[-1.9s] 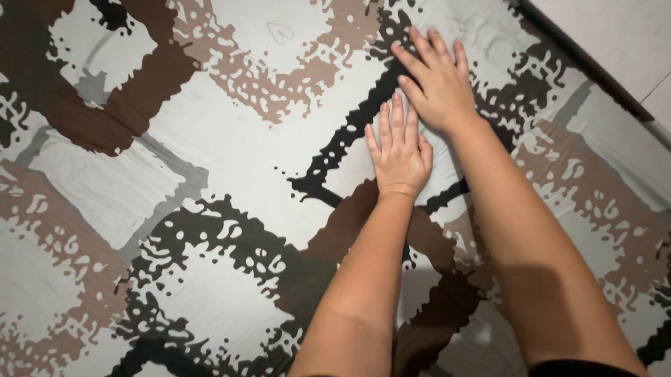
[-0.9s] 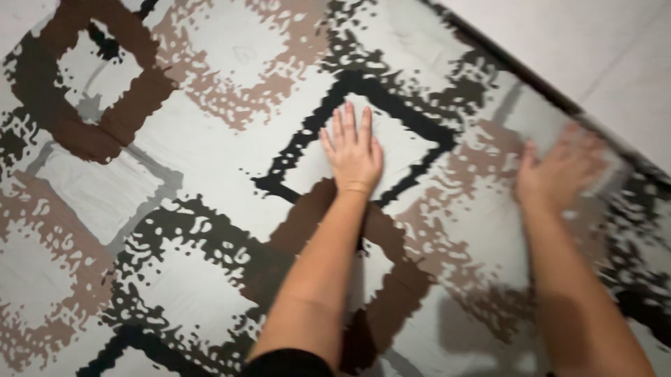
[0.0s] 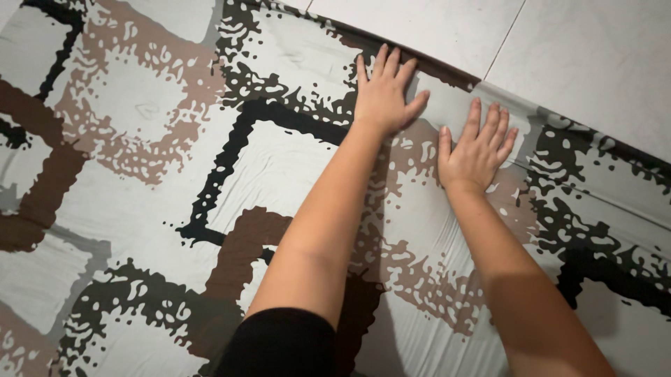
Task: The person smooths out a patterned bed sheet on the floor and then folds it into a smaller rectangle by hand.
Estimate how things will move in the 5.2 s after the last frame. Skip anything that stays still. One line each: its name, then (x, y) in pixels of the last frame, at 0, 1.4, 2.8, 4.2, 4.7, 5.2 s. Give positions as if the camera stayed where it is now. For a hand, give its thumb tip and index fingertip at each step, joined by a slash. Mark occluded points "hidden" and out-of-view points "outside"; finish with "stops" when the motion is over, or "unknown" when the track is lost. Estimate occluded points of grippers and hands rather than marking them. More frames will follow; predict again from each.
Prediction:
patterned bed sheet: (299, 209) (328, 217) (407, 240) (482, 266) (552, 297) (548, 315)
left hand: (427, 93)/(411, 57) (441, 157)/(436, 124) (430, 169)/(431, 131) (576, 240)/(575, 204) (603, 256)/(609, 217) (612, 255)/(612, 215)
right hand: (443, 130)/(478, 102) (449, 132)/(480, 104) (634, 160)/(630, 169) (597, 156)/(587, 172) (657, 257)/outside (650, 255)/outside

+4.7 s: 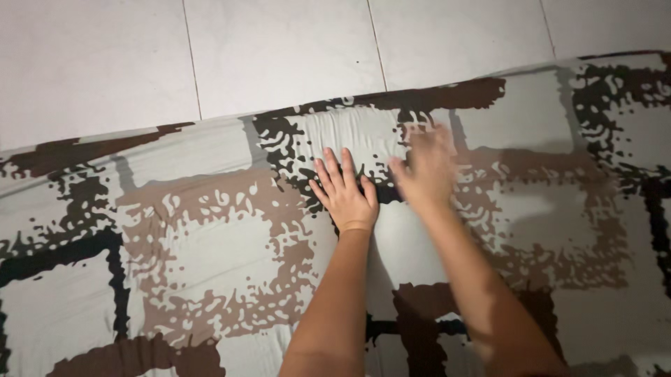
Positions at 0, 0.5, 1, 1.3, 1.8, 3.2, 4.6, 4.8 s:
patterned bed sheet: (351, 236) (367, 246) (405, 230) (404, 228) (384, 225) (404, 234) (470, 222) (479, 225)
left hand: (366, 179)/(344, 151) (368, 175)/(344, 149) (365, 174)/(342, 148) (365, 171)/(343, 145) (367, 175)/(345, 150) (364, 174)/(343, 148) (536, 143)/(517, 114) (534, 154)/(527, 125)
right hand: (389, 158)/(415, 125) (399, 153)/(434, 121) (486, 95)/(489, 87) (496, 82)/(495, 82) (475, 81)/(478, 88) (540, 119)/(565, 93) stops

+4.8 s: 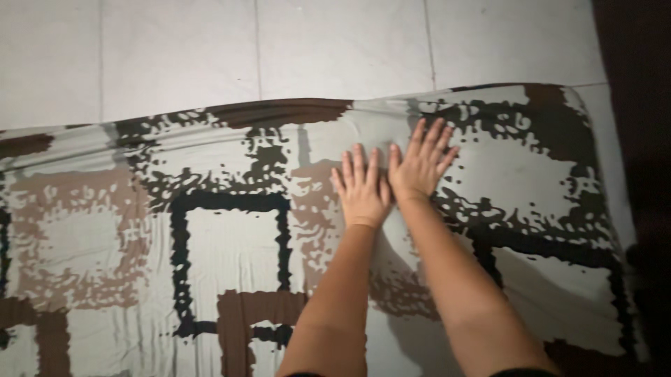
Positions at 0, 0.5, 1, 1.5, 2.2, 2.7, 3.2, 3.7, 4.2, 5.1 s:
patterned bed sheet: (320, 241) (341, 230) (342, 223) (347, 229) (357, 228) (358, 236) (369, 237) (371, 242) (374, 249) (394, 265)
right hand: (392, 145)/(424, 120) (485, 86)/(489, 92) (486, 72)/(487, 73) (461, 96)/(472, 106) (529, 90)/(540, 105) (497, 113)/(510, 101) (497, 119)/(526, 97) (399, 176)/(399, 147) (397, 228)/(417, 199) (527, 252)/(574, 249)

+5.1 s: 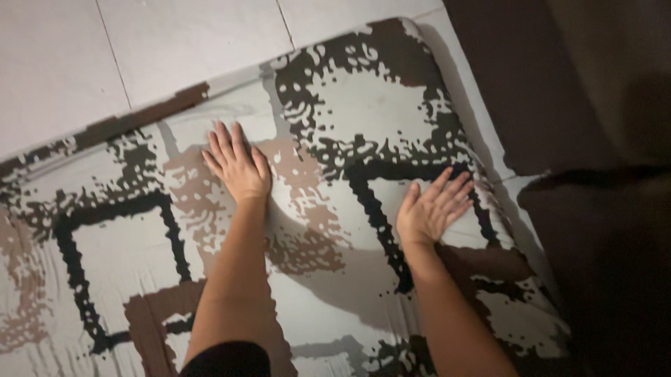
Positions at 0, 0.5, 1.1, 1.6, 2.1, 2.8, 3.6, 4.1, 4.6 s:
patterned bed sheet: (288, 230) (282, 240) (288, 223) (234, 305) (209, 335) (271, 351) (217, 376) outside outside
left hand: (255, 150)/(235, 124) (407, 176)/(415, 144) (323, 80)/(302, 51) (295, 288)/(241, 266) (308, 302)/(247, 258) (305, 363)/(260, 306) outside/(207, 359) outside/(177, 362) outside/(188, 365)
right hand: (414, 184)/(453, 169) (414, 183)/(450, 167) (416, 183)/(449, 169) (418, 184)/(454, 165) (418, 197)/(450, 184) (393, 268)/(405, 242) (426, 287)/(453, 267) (249, 317)/(260, 286) (297, 317)/(321, 286)

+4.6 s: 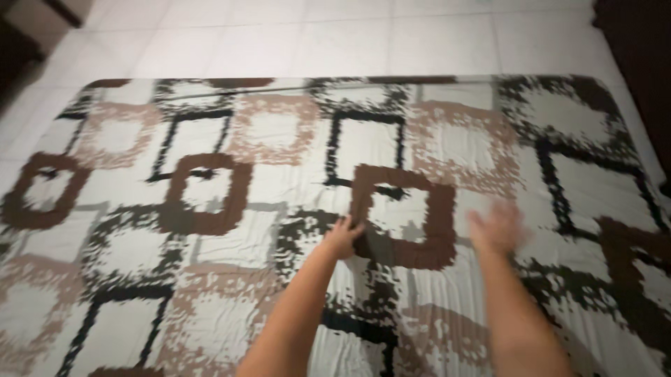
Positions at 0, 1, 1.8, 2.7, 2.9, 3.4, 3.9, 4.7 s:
patterned bed sheet: (325, 236) (222, 258) (213, 260) (217, 261) (218, 258) (199, 246) (183, 223) (153, 171)
left hand: (348, 252)/(361, 228) (260, 238)/(261, 239) (234, 232)/(236, 230) (241, 252)/(236, 233) (228, 261)/(207, 238) (209, 233)/(185, 221) (199, 185)/(169, 170) (189, 174)/(172, 163)
right hand: (470, 215)/(496, 201) (341, 229)/(355, 211) (266, 233)/(268, 231) (268, 251)/(271, 245) (248, 252)/(251, 231) (232, 217)/(238, 196) (224, 184)/(229, 159) (174, 117)/(180, 95)

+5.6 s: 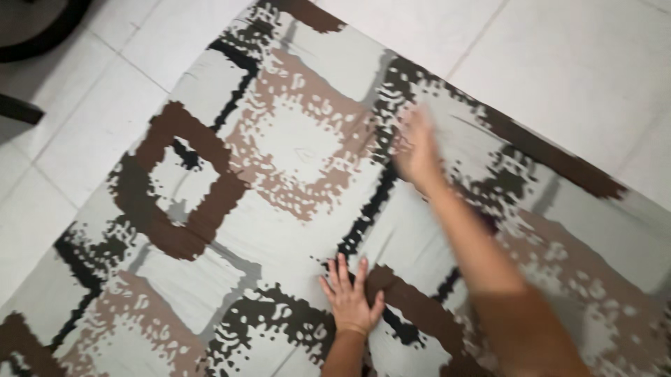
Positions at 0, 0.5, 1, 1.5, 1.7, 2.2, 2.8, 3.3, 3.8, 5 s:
patterned bed sheet: (335, 230) (353, 282) (334, 251) (312, 251) (315, 256) (366, 279) (356, 275) (301, 257) (329, 252) (354, 233)
left hand: (381, 291)/(363, 259) (380, 285)/(363, 257) (378, 283)/(360, 252) (381, 284)/(363, 252) (378, 285)/(361, 253) (378, 283)/(363, 256) (375, 274)/(357, 248) (369, 293)/(350, 258) (351, 274)/(321, 245) (351, 156)/(326, 136)
right hand: (418, 121)/(417, 107) (373, 244)/(385, 211) (355, 154)/(369, 115) (356, 107)/(375, 68) (360, 104)/(379, 67) (411, 273)/(419, 239) (398, 254)/(409, 224) (370, 168)/(389, 136) (363, 155)/(370, 122) (359, 151)/(354, 130)

